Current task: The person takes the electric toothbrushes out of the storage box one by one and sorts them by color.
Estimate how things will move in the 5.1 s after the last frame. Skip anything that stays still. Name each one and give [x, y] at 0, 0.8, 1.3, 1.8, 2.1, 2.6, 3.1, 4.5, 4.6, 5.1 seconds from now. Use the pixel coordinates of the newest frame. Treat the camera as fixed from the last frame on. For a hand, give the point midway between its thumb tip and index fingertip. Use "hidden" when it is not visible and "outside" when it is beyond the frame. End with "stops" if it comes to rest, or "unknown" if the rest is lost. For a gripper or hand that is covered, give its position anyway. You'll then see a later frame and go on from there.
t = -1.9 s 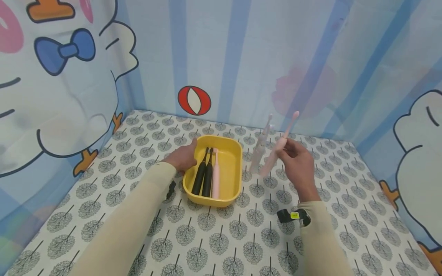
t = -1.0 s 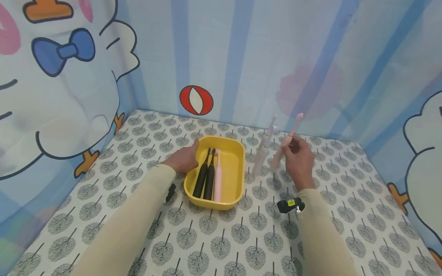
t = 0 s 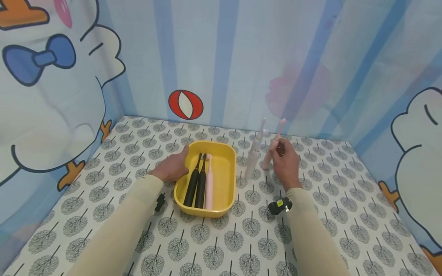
right hand: [269, 144] [268, 145] [277, 144] [266, 146] [245, 148] [226, 151] [217, 158] [212, 173] stops

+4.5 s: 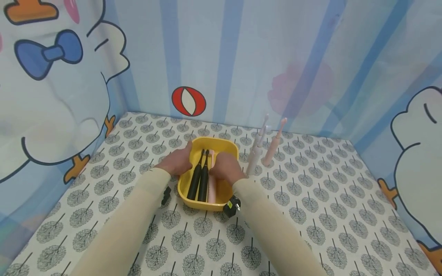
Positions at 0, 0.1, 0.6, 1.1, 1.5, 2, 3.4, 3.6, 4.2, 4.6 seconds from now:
pink electric toothbrush: [211, 179] [212, 179] [212, 179] [214, 180] [215, 178] [217, 174] [224, 155] [231, 151] [253, 146] [268, 146]
right hand: [214, 169] [214, 169] [212, 171] [214, 170] [214, 169] [217, 167] [224, 144] [232, 143] [253, 139] [267, 140]

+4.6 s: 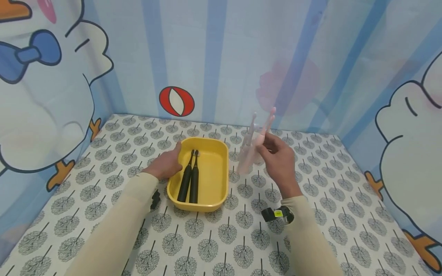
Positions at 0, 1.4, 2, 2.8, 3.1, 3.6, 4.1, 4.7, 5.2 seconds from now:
pink electric toothbrush: [257, 145] [264, 149] stops
right hand: [256, 139] [262, 144] [261, 147] [262, 146] [266, 146] [263, 147] [239, 146] [215, 147] [208, 155]

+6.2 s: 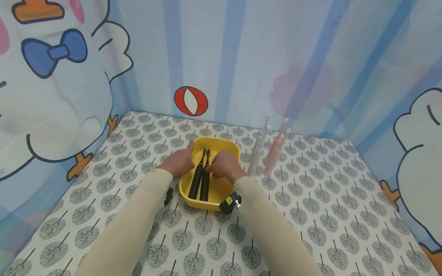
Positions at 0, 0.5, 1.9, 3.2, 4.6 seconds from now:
black electric toothbrush: [206, 176] [205, 177] [210, 177] [219, 154] [251, 148]
right hand: [210, 169] [207, 172] [210, 171] [218, 147] [251, 143]

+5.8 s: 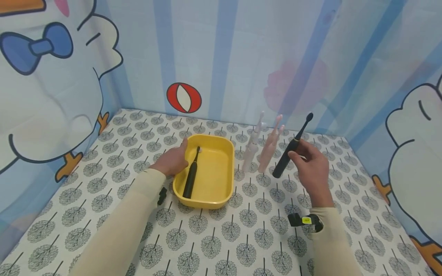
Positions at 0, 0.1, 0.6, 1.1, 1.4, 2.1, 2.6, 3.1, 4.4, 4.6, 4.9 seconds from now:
right hand: [287, 145] [289, 145] [292, 143] [289, 142] [289, 142] [289, 144] [293, 144] [294, 149] [229, 140] [223, 139] [215, 141]

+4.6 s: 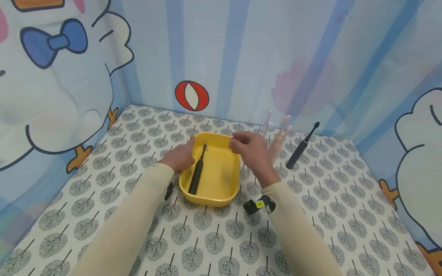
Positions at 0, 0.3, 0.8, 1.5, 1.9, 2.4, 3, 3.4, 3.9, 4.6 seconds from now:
black electric toothbrush: [198, 170] [198, 170] [198, 170] [198, 170] [198, 170] [199, 171] [200, 169] [200, 167] [203, 163] [210, 149]
right hand: [230, 138] [221, 140] [210, 150] [204, 159] [201, 160] [199, 161] [201, 161] [202, 160] [204, 155] [210, 137]

